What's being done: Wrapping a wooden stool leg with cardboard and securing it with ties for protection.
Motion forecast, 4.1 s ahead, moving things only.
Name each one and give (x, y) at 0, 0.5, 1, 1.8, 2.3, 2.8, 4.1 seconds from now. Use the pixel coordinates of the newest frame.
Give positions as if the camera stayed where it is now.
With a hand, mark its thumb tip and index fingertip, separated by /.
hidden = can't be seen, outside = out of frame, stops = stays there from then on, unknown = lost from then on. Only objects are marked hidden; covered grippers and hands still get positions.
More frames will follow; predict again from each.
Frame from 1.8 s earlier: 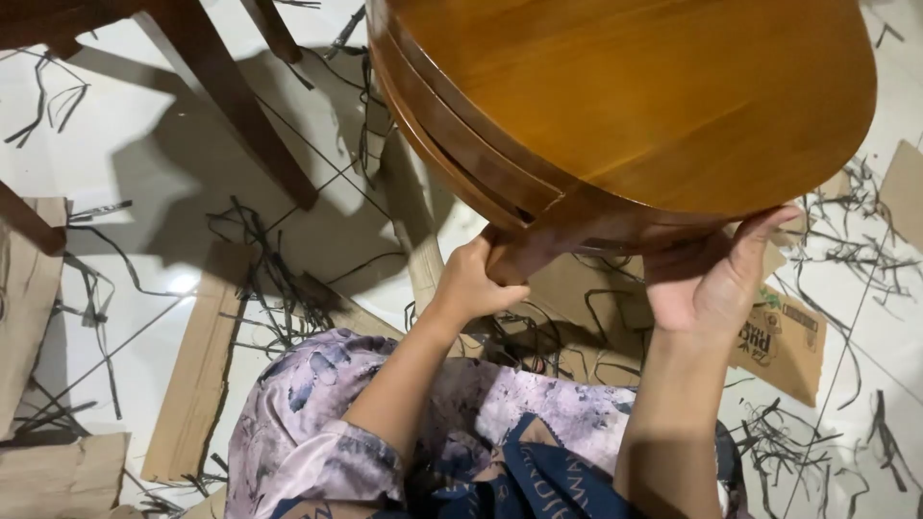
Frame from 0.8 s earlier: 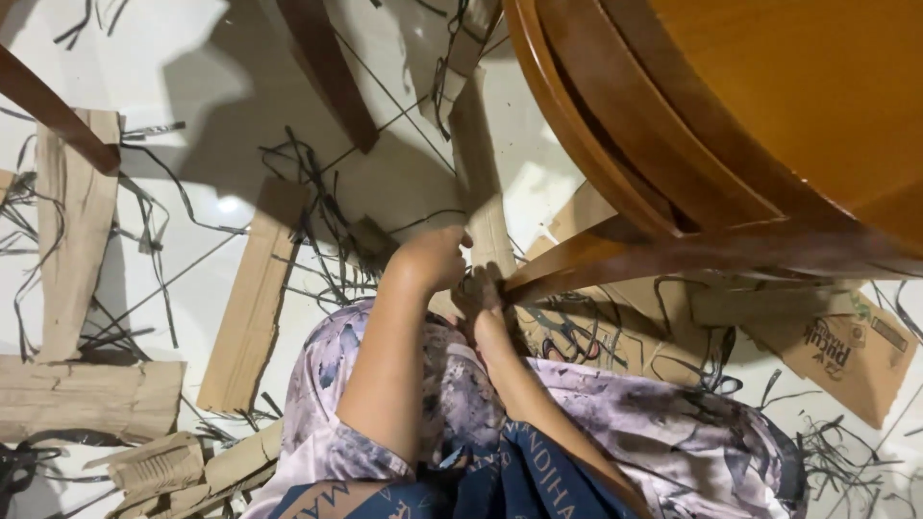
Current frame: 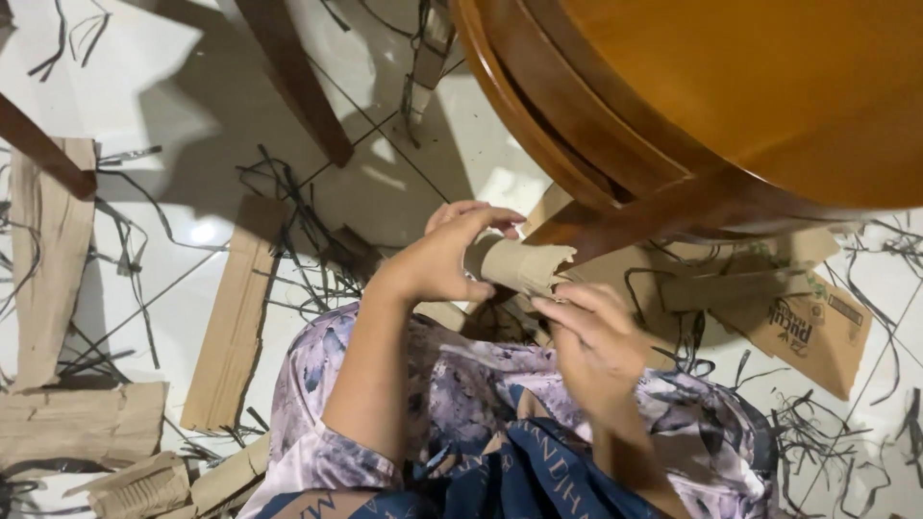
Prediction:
torn cardboard strip: (519, 267) (571, 318) (571, 260) (555, 261) stops
black plastic tie: hidden hidden hidden (534, 322) (567, 311) (603, 341) (576, 311)
left hand: (494, 292)/(516, 217) (548, 317)/(548, 300) (552, 267)/(544, 231) (482, 300)/(483, 286) (475, 293)/(469, 277) (565, 355)/(585, 319) (575, 342)/(587, 325)
right hand: (548, 308)/(538, 305) (543, 304)/(555, 263) (559, 281)/(584, 272) (553, 329)/(554, 326) (583, 324)/(594, 331) (601, 354)/(590, 351) (592, 342)/(585, 328)

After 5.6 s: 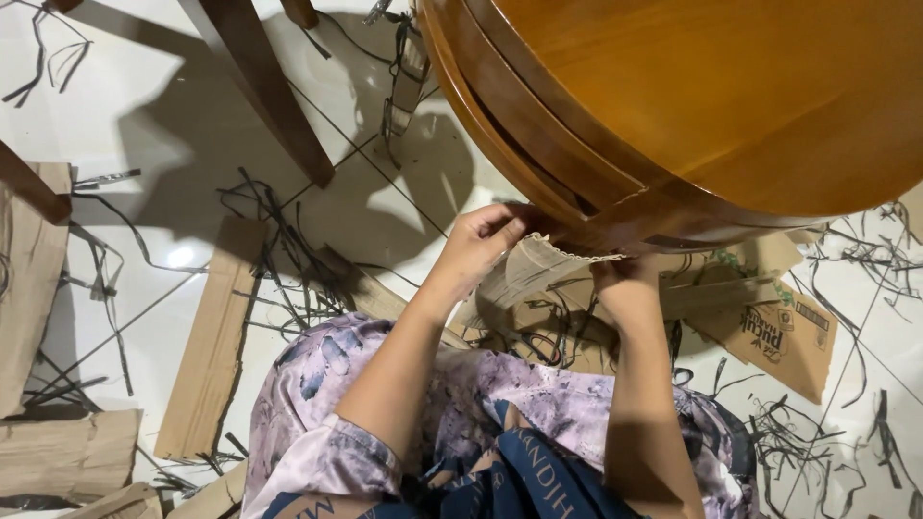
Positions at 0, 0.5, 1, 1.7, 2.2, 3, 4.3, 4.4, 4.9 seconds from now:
torn cardboard strip: (531, 271) (531, 271) (557, 256) (568, 254) stops
black plastic tie: hidden (521, 212) (531, 258) (559, 257) (595, 285) (573, 292) (564, 275) (562, 265) (559, 267)
left hand: (524, 219)/(527, 217) (473, 192)/(473, 175) (547, 285)/(565, 289) (568, 335)/(583, 331) (569, 273)/(580, 268) (577, 279)/(587, 276) (554, 275)/(556, 235) (542, 282)/(536, 250) (561, 282)/(555, 273)
right hand: (595, 248)/(595, 248) (594, 249)/(594, 246) (576, 263)/(616, 262) (549, 298)/(555, 268) (587, 288)/(596, 275) (570, 308)/(600, 285) (582, 268)/(569, 269) (589, 272)/(579, 275) (579, 279)/(568, 283)

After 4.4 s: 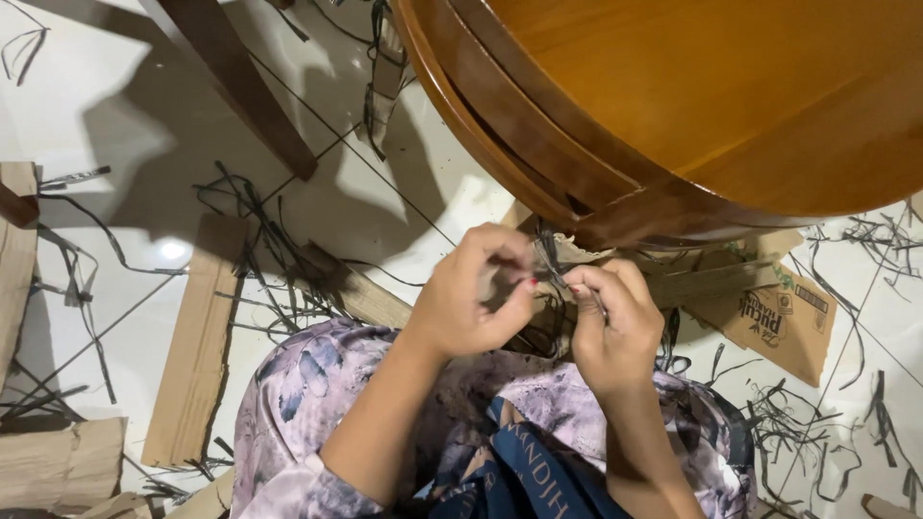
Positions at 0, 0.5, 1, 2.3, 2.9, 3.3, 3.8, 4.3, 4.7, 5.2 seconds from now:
black plastic tie: (554, 268) (551, 269) (554, 283) (535, 253) (544, 276) (553, 261) (551, 266) (542, 253) (539, 239) (535, 245)
left hand: (534, 285)/(527, 252) (554, 284)/(548, 274) (527, 271)/(528, 275) (521, 259)/(515, 244) (543, 255)/(540, 252) (540, 252)/(535, 243) (535, 256)/(540, 247) (539, 257)/(540, 257) (535, 250)/(535, 248) (534, 261)/(522, 208)
right hand: (582, 275)/(572, 278) (572, 282)/(561, 287) (568, 283)/(563, 279) (545, 281)/(547, 294) (551, 280)/(546, 290) (557, 280)/(553, 290) (565, 293)/(550, 295) (528, 265)/(545, 255) (546, 253)/(543, 262) (548, 249)/(543, 251)

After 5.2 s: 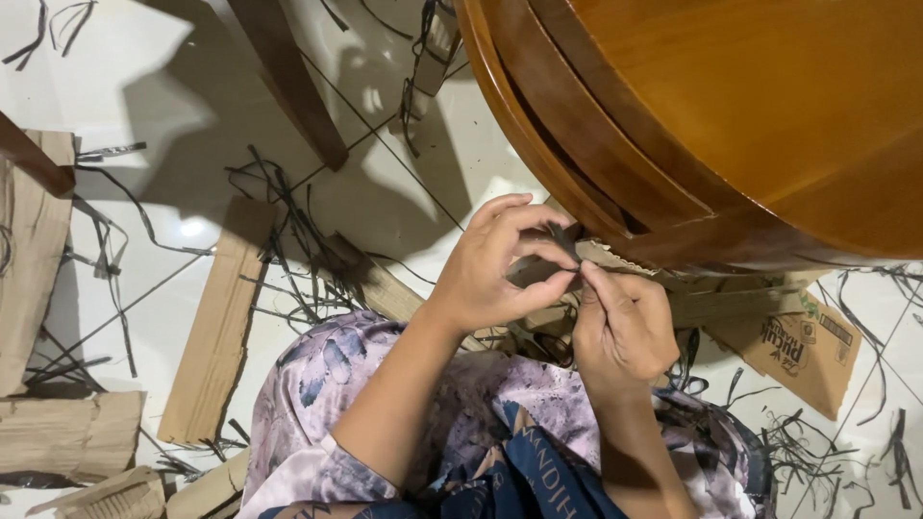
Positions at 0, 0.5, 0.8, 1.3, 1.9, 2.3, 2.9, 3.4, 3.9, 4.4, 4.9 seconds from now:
black plastic tie: (573, 257) (574, 269) (574, 270) (574, 271) (577, 279) (600, 276) (604, 269) stops
black plastic tie: hidden hidden hidden hidden hidden hidden hidden (519, 326) (521, 327) (532, 247) (522, 245)
left hand: (573, 273)/(566, 219) (577, 278)/(552, 270) (567, 281)/(550, 239) (570, 291)/(555, 225) (555, 265)/(513, 257) (531, 246)/(519, 219) (495, 329)/(479, 332) (494, 325)/(477, 326) (495, 319)/(482, 317) (516, 256)/(511, 246) (499, 237)/(512, 237)
right hand: (589, 263)/(585, 265) (593, 268)/(582, 268) (592, 274)/(580, 274) (576, 288)/(578, 284) (597, 295)/(598, 297) (641, 317)/(659, 297) (562, 305)/(564, 301) (560, 288)/(571, 291) (572, 279)/(572, 283) (611, 267)/(618, 269) (584, 283)/(588, 288)

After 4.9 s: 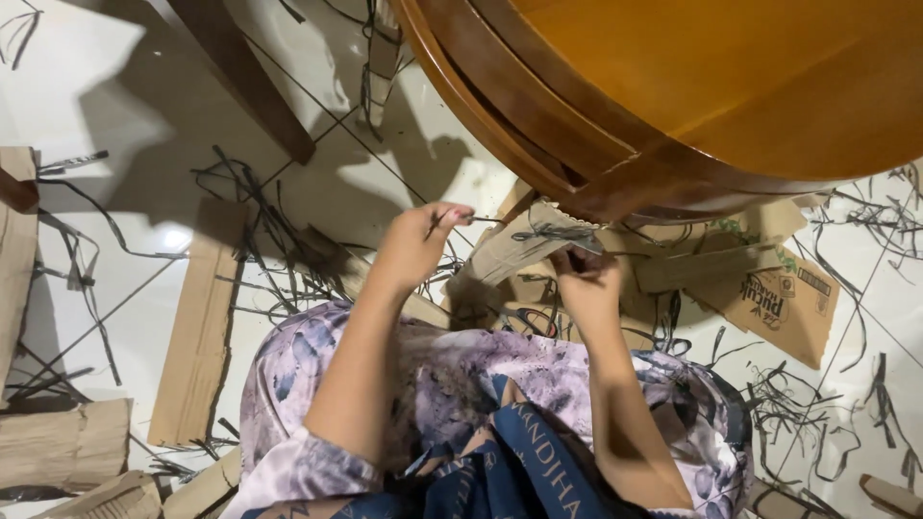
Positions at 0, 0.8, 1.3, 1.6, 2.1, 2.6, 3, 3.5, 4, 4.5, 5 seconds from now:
black plastic tie: (485, 219) (512, 290) (516, 275) (518, 262) (504, 264) (496, 265) (499, 247) (499, 246) (504, 264) (489, 257) (492, 243)
left hand: (459, 212)/(473, 211) (511, 281)/(528, 282) (514, 278)/(519, 276) (516, 261)/(523, 255) (484, 239)/(487, 254) (475, 246)/(482, 273) (478, 209)/(492, 231) (468, 214)/(484, 235) (493, 275)/(503, 253) (497, 262)/(502, 257) (503, 250)/(503, 239)
right hand: (551, 252)/(554, 257) (497, 311)/(499, 305) (523, 281)/(519, 282) (510, 278)/(503, 275) (522, 282)/(513, 284) (504, 282)/(510, 276) (517, 289)/(522, 278) (511, 302)/(514, 292) (501, 299)/(500, 296) (496, 275)/(496, 257) (512, 261)/(504, 264)

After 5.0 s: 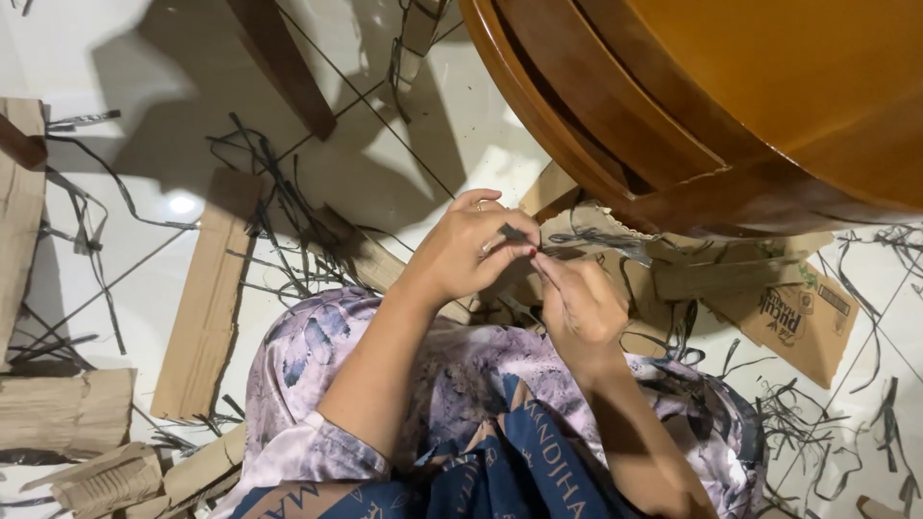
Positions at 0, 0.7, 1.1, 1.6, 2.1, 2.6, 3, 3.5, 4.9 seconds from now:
black plastic tie: (525, 242) (532, 238) (529, 240) (525, 254) (526, 265) (540, 269) (551, 268) (528, 263) (526, 247)
left hand: (536, 250)/(537, 239) (533, 260)/(542, 217) (525, 259)/(514, 191) (518, 263)/(507, 201) (519, 268)/(529, 237) (531, 260)/(532, 255) (530, 257)/(534, 252) (521, 261)/(539, 260) (522, 255)/(528, 248)

